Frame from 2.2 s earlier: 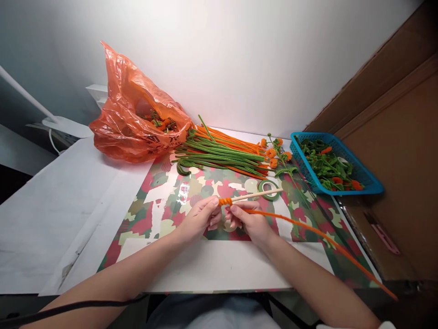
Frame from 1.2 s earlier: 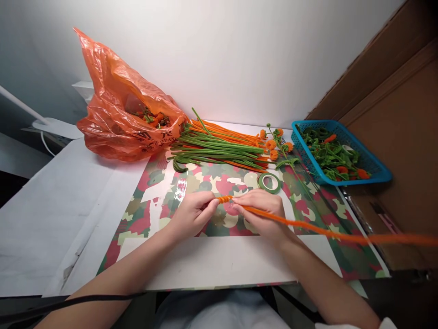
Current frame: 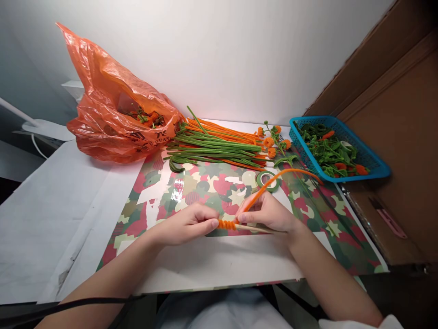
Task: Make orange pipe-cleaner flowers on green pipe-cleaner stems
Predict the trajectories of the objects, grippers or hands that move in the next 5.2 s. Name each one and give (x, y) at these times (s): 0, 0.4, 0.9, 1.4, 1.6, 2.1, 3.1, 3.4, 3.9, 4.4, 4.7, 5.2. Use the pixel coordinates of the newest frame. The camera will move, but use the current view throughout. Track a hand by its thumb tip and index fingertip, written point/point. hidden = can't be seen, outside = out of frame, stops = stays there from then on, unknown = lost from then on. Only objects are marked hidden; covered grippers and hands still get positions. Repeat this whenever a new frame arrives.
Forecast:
orange pipe cleaner: (260, 193) (270, 208) (270, 224) (268, 222) (266, 208) (266, 205) (268, 206) (266, 211) (266, 218) (264, 194) (265, 197) (263, 198)
wooden stick: (241, 227) (232, 202) (231, 195) (238, 195) (243, 199) (245, 222) (228, 194) (230, 191) (235, 188) (237, 186) (239, 187) (239, 194)
left hand: (221, 221)/(200, 233) (215, 205)/(202, 221) (209, 201)/(198, 219) (207, 197)/(197, 215) (211, 199)/(198, 216) (213, 213)/(193, 222) (210, 198)/(197, 213) (209, 195)/(197, 211) (210, 190)/(196, 206) (214, 195)/(201, 210) (217, 199)/(204, 215) (220, 204)/(214, 223)
right hand: (236, 221)/(237, 221) (233, 204)/(232, 206) (234, 202)/(229, 202) (233, 207)/(229, 202) (235, 207)/(232, 207) (235, 222)/(234, 224) (237, 197)/(232, 193) (239, 197)/(234, 195) (237, 203)/(237, 203) (243, 190)/(246, 182) (242, 190)/(239, 184) (239, 195)/(242, 191)

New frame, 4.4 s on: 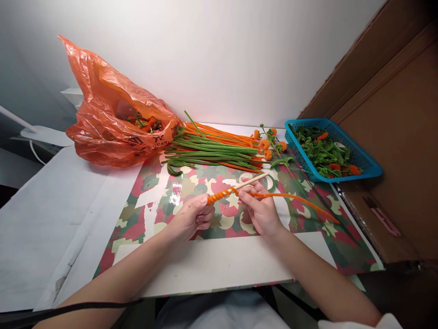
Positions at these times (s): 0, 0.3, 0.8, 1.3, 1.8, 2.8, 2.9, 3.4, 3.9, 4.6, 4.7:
orange pipe cleaner: (260, 196) (261, 198) (259, 199) (251, 208) (256, 206) (250, 206) (251, 205) (246, 217) (247, 212) (249, 203) (249, 203)
wooden stick: (234, 188) (235, 189) (236, 196) (228, 207) (228, 201) (225, 222) (223, 215) (220, 201) (218, 197) (227, 205) (230, 212)
left hand: (211, 198)/(199, 212) (214, 201)/(202, 218) (217, 206)/(211, 225) (223, 210)/(217, 226) (218, 206)/(210, 221) (219, 223)/(208, 235) (216, 216)/(207, 229) (213, 206)/(205, 218) (213, 202)/(210, 216) (215, 210)/(207, 228) (216, 216)/(209, 232)
right hand: (239, 192)/(242, 184) (239, 192)/(236, 186) (236, 197)/(239, 193) (223, 211)/(225, 207) (227, 204)/(227, 201) (232, 216)/(233, 220) (230, 211)/(231, 215) (227, 204)/(223, 206) (233, 202)/(225, 202) (229, 204)/(227, 205) (229, 208)/(227, 209)

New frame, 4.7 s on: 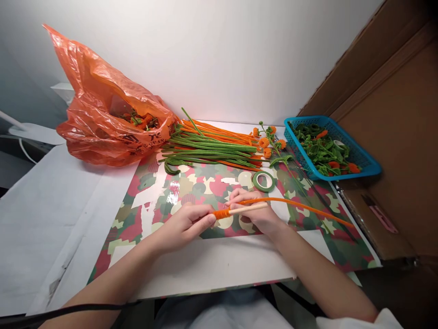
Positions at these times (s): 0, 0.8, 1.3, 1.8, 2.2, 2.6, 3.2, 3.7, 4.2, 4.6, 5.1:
orange pipe cleaner: (248, 202) (248, 202) (244, 210) (246, 205) (245, 200) (247, 206) (250, 202) (240, 207) (241, 210) (241, 215) (242, 218)
wooden stick: (229, 212) (218, 200) (219, 190) (223, 196) (228, 212) (231, 226) (224, 209) (224, 201) (225, 208) (226, 210) (226, 212)
left hand: (215, 216)/(208, 232) (210, 205)/(201, 218) (207, 198)/(198, 213) (210, 203)/(200, 220) (214, 215)/(203, 233) (217, 226)/(204, 239) (215, 211)/(206, 227) (213, 206)/(204, 222) (217, 212)/(211, 227) stops
right hand: (227, 208)/(225, 208) (228, 199)/(223, 200) (228, 201)/(223, 203) (226, 205)/(225, 206) (230, 204)/(232, 206) (235, 219)/(240, 211) (232, 203)/(246, 210) (235, 201)/(237, 204) (240, 200)/(238, 196) (232, 208)/(232, 199) (235, 212)/(232, 213)

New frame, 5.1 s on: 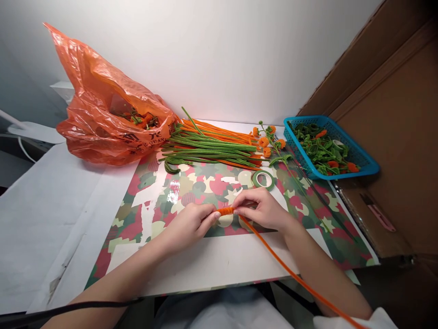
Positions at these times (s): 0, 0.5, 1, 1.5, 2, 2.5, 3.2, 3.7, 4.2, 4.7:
orange pipe cleaner: (242, 217) (235, 213) (239, 215) (231, 214) (234, 213) (229, 214) (240, 210) (239, 207) (234, 203) (233, 203)
left hand: (218, 213)/(210, 228) (217, 216)/(206, 227) (217, 216)/(206, 227) (217, 215)/(206, 228) (216, 215)/(206, 227) (217, 216)/(207, 226) (214, 211)/(205, 219) (212, 208)/(203, 217) (212, 209)/(204, 218) (211, 209)/(203, 221)
right hand: (235, 211)/(232, 211) (235, 215)/(226, 219) (235, 218)/(228, 220) (235, 215)/(229, 222) (234, 217)/(224, 220) (231, 216)/(227, 219) (233, 202)/(230, 203) (232, 198)/(233, 202) (233, 201)/(233, 201) (234, 204)/(234, 201)

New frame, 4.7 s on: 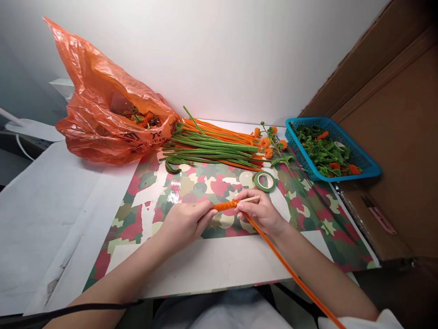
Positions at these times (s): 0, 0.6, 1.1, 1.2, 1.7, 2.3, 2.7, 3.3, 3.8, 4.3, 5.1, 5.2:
orange pipe cleaner: (235, 205) (235, 207) (236, 208) (238, 212) (240, 224) (226, 186) (228, 196) (230, 203) (229, 200) (234, 213) (229, 193) (230, 194)
wooden stick: (229, 205) (232, 207) (233, 208) (235, 212) (237, 225) (223, 188) (229, 195) (230, 203) (229, 199) (234, 213) (229, 193) (230, 194)
left hand: (212, 210)/(204, 222) (216, 211)/(203, 231) (214, 211)/(203, 231) (214, 214)/(204, 234) (218, 224)/(205, 239) (206, 199)/(201, 212) (208, 205)/(203, 224) (210, 209)/(204, 218) (205, 207)/(202, 223) (209, 216)/(202, 228) (211, 202)/(202, 219) (212, 203)/(203, 220)
right hand: (236, 205)/(236, 202) (236, 207)/(235, 205) (237, 214)/(232, 214) (239, 217)/(239, 225) (245, 209)/(250, 216) (242, 195)/(239, 204) (244, 198)/(251, 214) (249, 192)/(260, 208) (248, 201)/(253, 217) (256, 193)/(261, 204) (251, 188)/(245, 184) (252, 188)/(245, 184)

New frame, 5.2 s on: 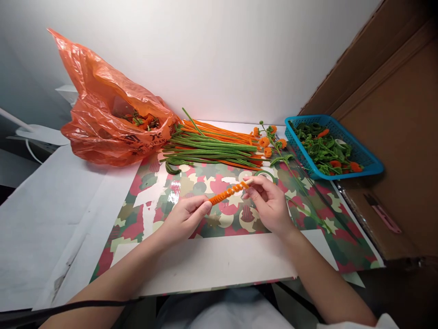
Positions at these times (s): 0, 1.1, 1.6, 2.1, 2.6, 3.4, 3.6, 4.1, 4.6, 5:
orange pipe cleaner: (227, 194) (228, 203) (229, 206) (223, 209) (224, 207) (232, 237) (230, 232) (221, 204) (218, 197) (217, 198)
wooden stick: (228, 193) (233, 202) (233, 203) (235, 204) (236, 201) (245, 239) (237, 233) (227, 202) (226, 193) (227, 193)
left hand: (210, 202)/(201, 219) (220, 208)/(211, 225) (220, 210)/(211, 228) (224, 212)/(218, 230) (219, 209)/(211, 228) (224, 238)/(213, 253) (223, 231)/(210, 245) (215, 209)/(205, 222) (210, 203)/(204, 218) (209, 204)/(202, 222)
right hand: (249, 187)/(243, 183) (234, 199)/(235, 201) (233, 199)/(240, 203) (222, 211)/(227, 210) (227, 210)/(223, 206) (242, 237)/(241, 241) (241, 227)/(241, 234) (233, 199)/(231, 206) (234, 201)/(222, 193) (233, 206)/(222, 200)

